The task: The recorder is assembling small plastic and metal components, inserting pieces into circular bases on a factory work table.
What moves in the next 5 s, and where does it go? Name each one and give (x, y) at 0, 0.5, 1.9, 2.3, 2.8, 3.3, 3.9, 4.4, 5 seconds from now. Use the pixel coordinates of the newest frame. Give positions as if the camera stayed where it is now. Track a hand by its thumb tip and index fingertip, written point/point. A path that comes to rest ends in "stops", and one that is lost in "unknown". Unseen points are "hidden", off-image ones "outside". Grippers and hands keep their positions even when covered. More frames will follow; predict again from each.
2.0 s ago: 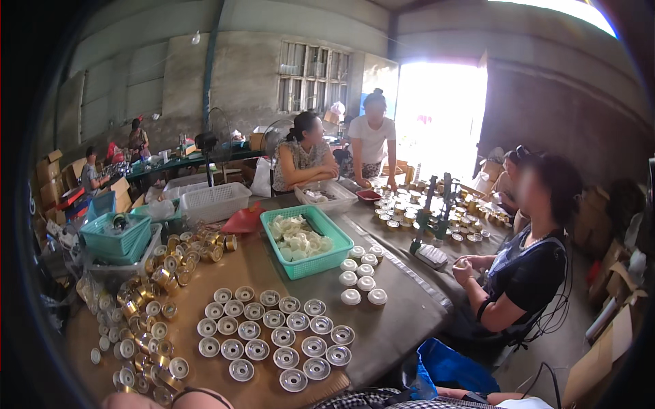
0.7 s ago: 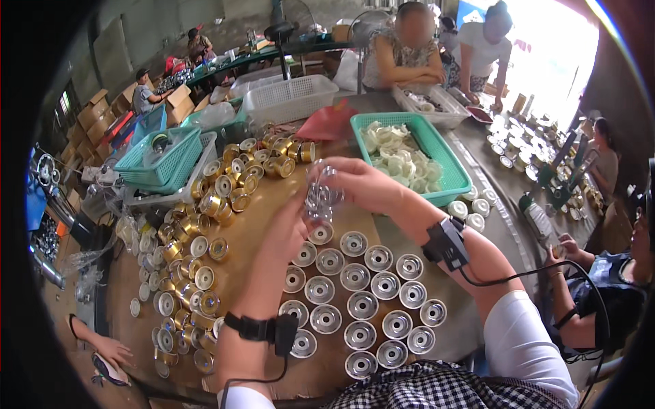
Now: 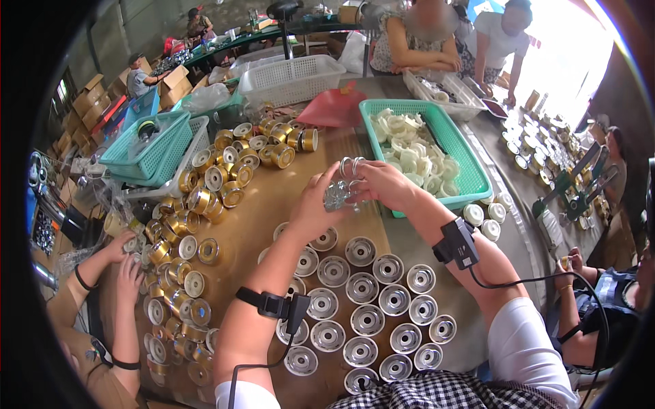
tangled bunch of metal springs: (341, 190) (307, 200) (294, 247) (307, 280) (310, 298) (317, 296) (335, 389) (293, 324) (294, 324)
left hand: (345, 208)/(335, 163) (305, 209)/(304, 189) (301, 259)/(297, 233) (315, 295)/(305, 258) (320, 316)/(307, 279) (316, 316)/(319, 296) (324, 355)/(354, 377) (312, 329)/(288, 315) (305, 326)/(281, 314)
right hand: (354, 164)/(343, 171) (354, 195)/(352, 193) (317, 241)/(314, 238) (323, 269)/(321, 265) (341, 304)/(317, 281) (326, 286)/(322, 292) (361, 400)/(339, 379) (297, 292)/(304, 292) (285, 298)/(293, 299)

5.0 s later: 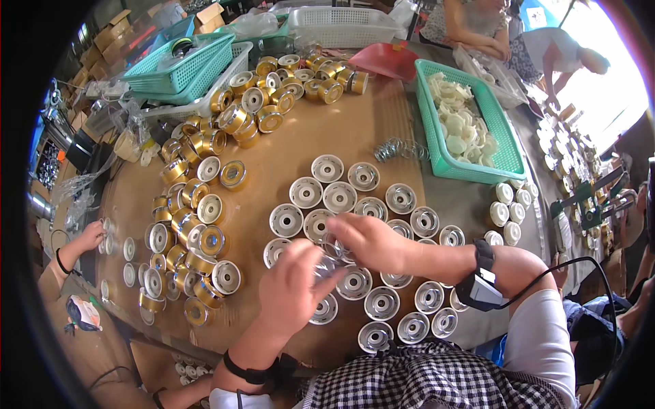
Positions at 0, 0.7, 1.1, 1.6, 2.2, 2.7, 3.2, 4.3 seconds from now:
tangled bunch of metal springs: (327, 262) (309, 256) (295, 259) (317, 270) (320, 281) (355, 247) (354, 264) (358, 288)
left hand: (336, 267)/(319, 247) (303, 254)/(308, 246) (308, 260)/(295, 239) (303, 266)/(310, 254) (327, 292)/(308, 256) (279, 253)/(265, 248) (303, 257)/(285, 242) (347, 294)/(350, 267)
right hand: (325, 230)/(328, 235) (324, 204)/(337, 185) (306, 218)/(317, 217) (327, 263)/(331, 273) (330, 272)/(320, 265) (357, 262)/(350, 232) (354, 284)/(342, 253) (371, 288)/(378, 285)

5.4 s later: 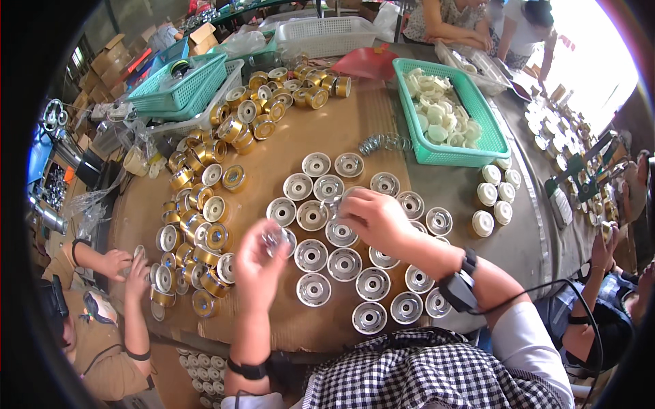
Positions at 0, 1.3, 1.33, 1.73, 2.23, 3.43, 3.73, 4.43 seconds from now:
tangled chain of metal springs: (385, 144) (384, 148) (384, 146) (358, 189) (340, 251) (284, 292) (293, 291) (289, 272)
left hand: (285, 245)/(273, 225) (372, 154)/(379, 131) (371, 148)/(377, 125) (345, 215)/(355, 181) (329, 258)/(335, 225) (261, 283)/(289, 261) (277, 282)/(284, 255) (300, 277)/(283, 244)
right hand: (338, 224)/(343, 217) (400, 160)/(393, 141) (399, 159)/(391, 139) (405, 169)/(389, 157) (379, 231)/(357, 221) (386, 237)/(374, 212) (330, 186)/(324, 158) (283, 272)/(297, 259)

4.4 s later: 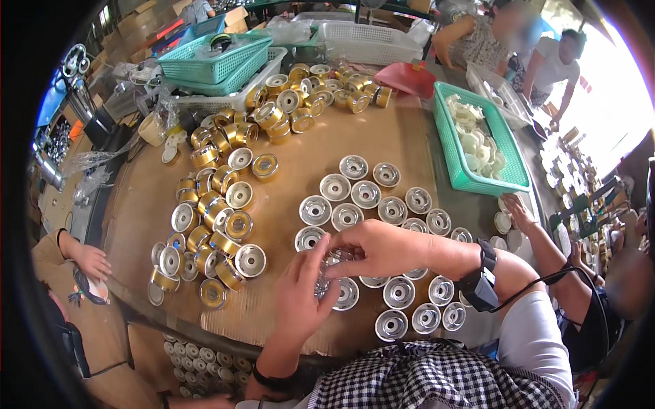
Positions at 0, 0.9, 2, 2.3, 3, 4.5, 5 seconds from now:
tangled chain of metal springs: (331, 271) (331, 295) (339, 304) (287, 304) hidden hidden hidden
green basket of white plastic parts: (479, 139) (479, 139) (479, 139) (479, 139) (485, 144) (486, 155) (486, 155)
handful of white plastic inserts: hidden hidden hidden hidden hidden (470, 159) (521, 209)
left hand: (337, 278)/(327, 242) (319, 279)/(322, 265) (321, 285)/(342, 290) (268, 288)/(284, 287) (303, 266)/(291, 245) (460, 173)/(476, 141) (508, 220)/(534, 181)
right hand: (328, 270)/(335, 259) (369, 314)/(347, 309) (334, 193)/(330, 176) (320, 188)/(313, 180) (476, 180)/(480, 178) (471, 182)/(474, 152) (516, 232)/(526, 193)

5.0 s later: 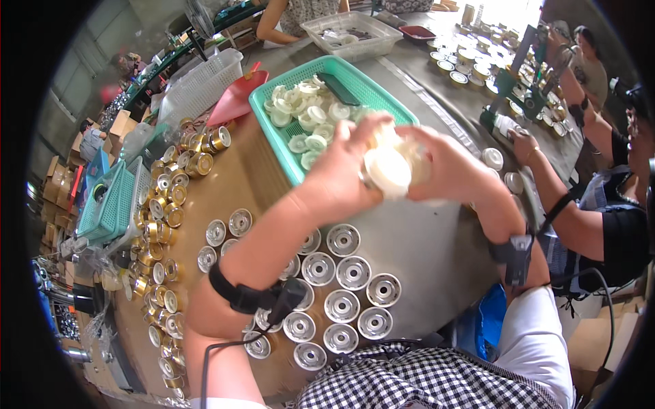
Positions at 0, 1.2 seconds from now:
handful of white plastic inserts: (391, 164) (396, 208)
left hand: (375, 192)/(385, 119) (402, 227)/(399, 206)
right hand: (405, 194)/(394, 134) (416, 276)/(418, 250)

